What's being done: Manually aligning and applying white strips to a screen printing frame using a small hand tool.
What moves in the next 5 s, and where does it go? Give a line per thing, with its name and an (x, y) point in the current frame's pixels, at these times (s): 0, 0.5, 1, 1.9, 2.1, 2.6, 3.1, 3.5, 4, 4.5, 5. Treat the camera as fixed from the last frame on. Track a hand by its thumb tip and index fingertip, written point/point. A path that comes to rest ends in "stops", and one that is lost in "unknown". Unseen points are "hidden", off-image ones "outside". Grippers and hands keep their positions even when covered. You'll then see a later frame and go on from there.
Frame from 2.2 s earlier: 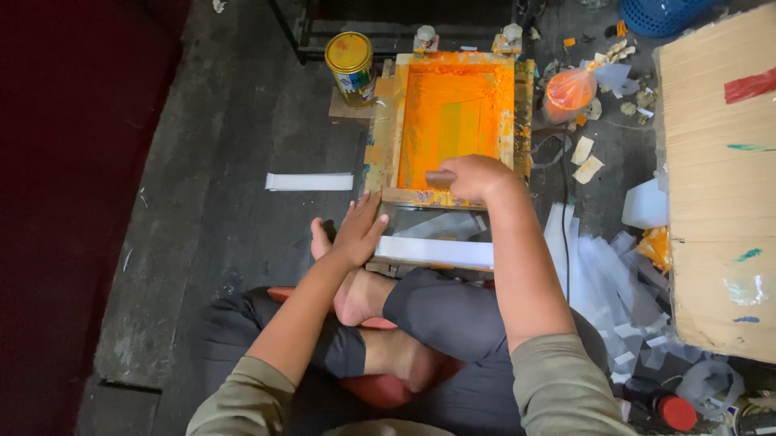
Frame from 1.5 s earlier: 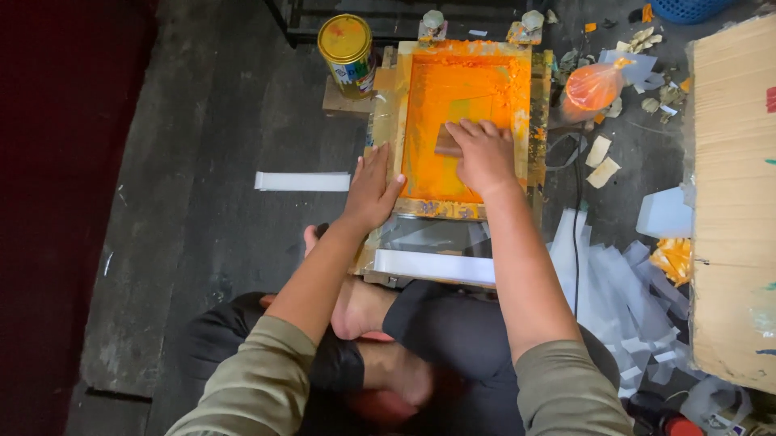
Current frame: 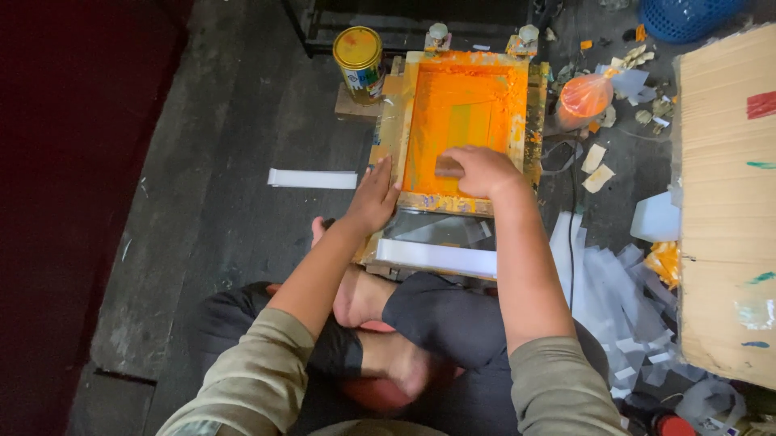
wooden squeegee: (456, 166) (456, 156) (461, 123) (451, 145) (457, 127) (452, 169) (451, 136) (452, 147) (451, 177) (456, 134) (452, 156)
left hand: (401, 177)/(390, 155) (390, 200)/(384, 179) (399, 144)/(389, 128) (389, 186)/(385, 167) (394, 162)/(386, 145) (399, 187)/(387, 166) (394, 182)/(384, 164) (406, 169)/(387, 142) (400, 202)/(384, 171) (409, 143)/(390, 121) (408, 170)/(392, 146)
right hand: (470, 179)/(446, 155) (460, 167)/(444, 154) (468, 143)/(453, 111) (457, 153)/(441, 141) (464, 141)/(447, 114) (462, 179)/(442, 157) (457, 146)/(444, 126) (457, 161)/(442, 130) (463, 186)/(448, 181) (461, 149)/(450, 117) (456, 170)/(448, 145)

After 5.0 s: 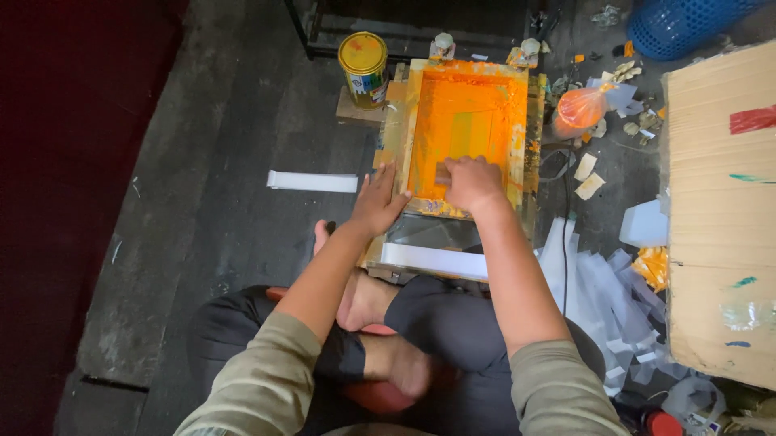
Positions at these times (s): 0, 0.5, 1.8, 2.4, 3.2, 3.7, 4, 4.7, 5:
wooden squeegee: (451, 174) (451, 166) (518, 238) (506, 216) (495, 204) (498, 205) (506, 196) (512, 186) (511, 188)
translucent white strip: hidden hidden hidden hidden hidden hidden (455, 215) (447, 207) (444, 204)
left hand: (411, 188)/(394, 164) (402, 205)/(390, 181) (394, 239)/(385, 218) (392, 245)/(384, 225) (383, 235)/(388, 220) (386, 237)/(385, 220) (388, 234)/(382, 223) (445, 226)/(449, 201) (434, 225)/(436, 212)
right hand: (455, 188)/(447, 163) (456, 179)/(450, 159) (516, 239)/(504, 221) (511, 219)/(503, 196) (473, 222)/(476, 187) (475, 213)/(478, 191) (476, 207)/(483, 190) (476, 197)/(497, 182) (476, 197)/(499, 180)

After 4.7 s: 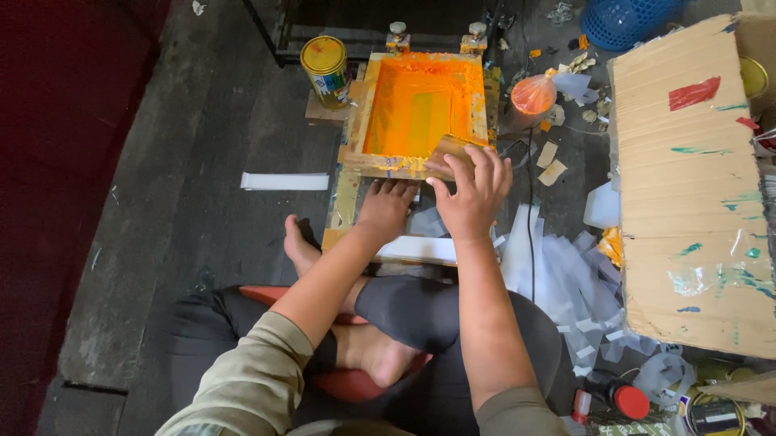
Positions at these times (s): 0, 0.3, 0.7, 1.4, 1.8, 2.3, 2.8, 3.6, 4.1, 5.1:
wooden squeegee: (452, 156) (452, 158) (452, 159) (451, 176) (458, 185) stops
translucent white strip: (407, 190) (404, 188) (388, 198) (353, 261) (385, 235) (395, 239) (419, 239) (371, 215) (362, 211) (340, 234)
left hand: (409, 211)/(414, 188) (402, 213)/(404, 201) (370, 225)/(375, 217) (328, 261)/(332, 256) (327, 257)/(326, 254) (343, 245)/(341, 238) (370, 246)/(369, 246) (310, 214)/(313, 218) (298, 212)/(300, 213) (361, 230)/(312, 209)
right hand: (431, 176)/(446, 158) (431, 177)/(447, 157) (432, 177)/(445, 155) (433, 195)/(437, 163) (401, 225)/(421, 165) (370, 256)/(364, 220) (370, 237)/(361, 224) (414, 212)/(407, 201) (424, 208)/(416, 196) (408, 223)/(410, 213)

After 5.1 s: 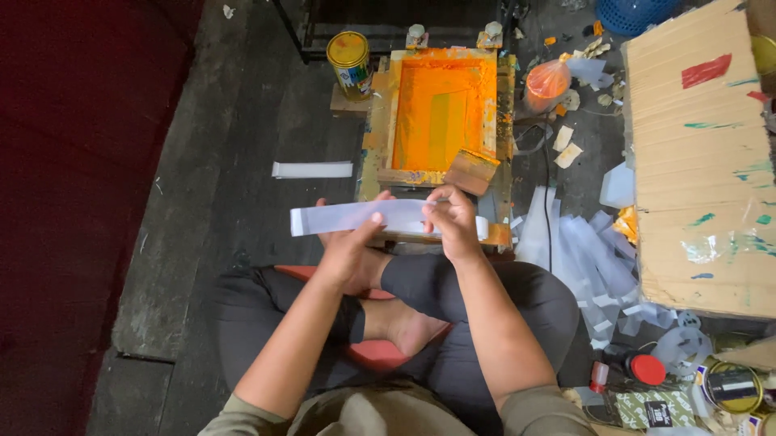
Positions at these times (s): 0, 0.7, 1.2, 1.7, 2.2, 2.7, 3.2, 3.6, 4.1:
translucent white strip: (363, 216) (374, 223) (384, 222) (389, 219) (405, 197) (421, 205) (453, 222) (456, 222) (434, 218)
left hand: (381, 214)/(334, 197) (375, 222)/(326, 208) (327, 236)/(328, 230) (323, 233)/(327, 226) (340, 209)/(338, 195) (362, 210)/(354, 192) (390, 237)/(394, 217) (391, 236)/(392, 220) (352, 212)/(347, 201)
right hand: (424, 208)/(427, 199) (433, 216)/(439, 209) (451, 216)/(456, 209) (460, 218)/(455, 213) (456, 196)/(472, 168) (437, 208)/(433, 185) (402, 230)/(393, 212) (401, 227)/(392, 215) (417, 216)/(410, 201)

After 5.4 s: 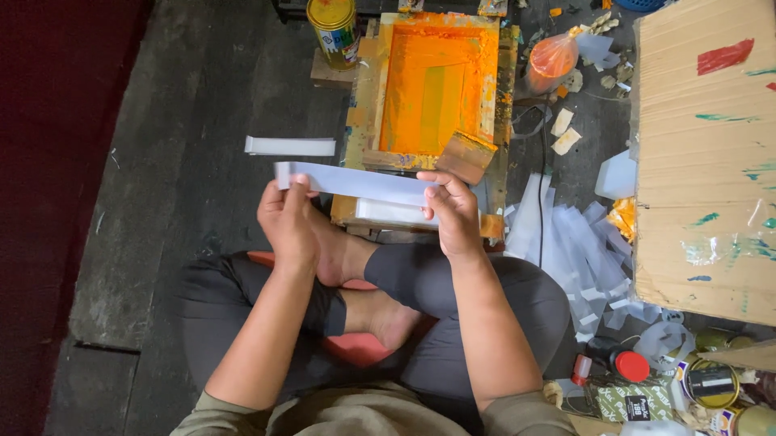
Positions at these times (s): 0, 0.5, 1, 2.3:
translucent white strip: (358, 183) (356, 184) (355, 181) (371, 210)
left hand: (305, 178)/(302, 182) (299, 176)/(300, 180) (299, 178)/(299, 180) (409, 217)/(413, 195)
right hand: (428, 190)/(421, 175) (431, 187)/(426, 171) (423, 189)/(424, 170) (394, 227)/(409, 224)

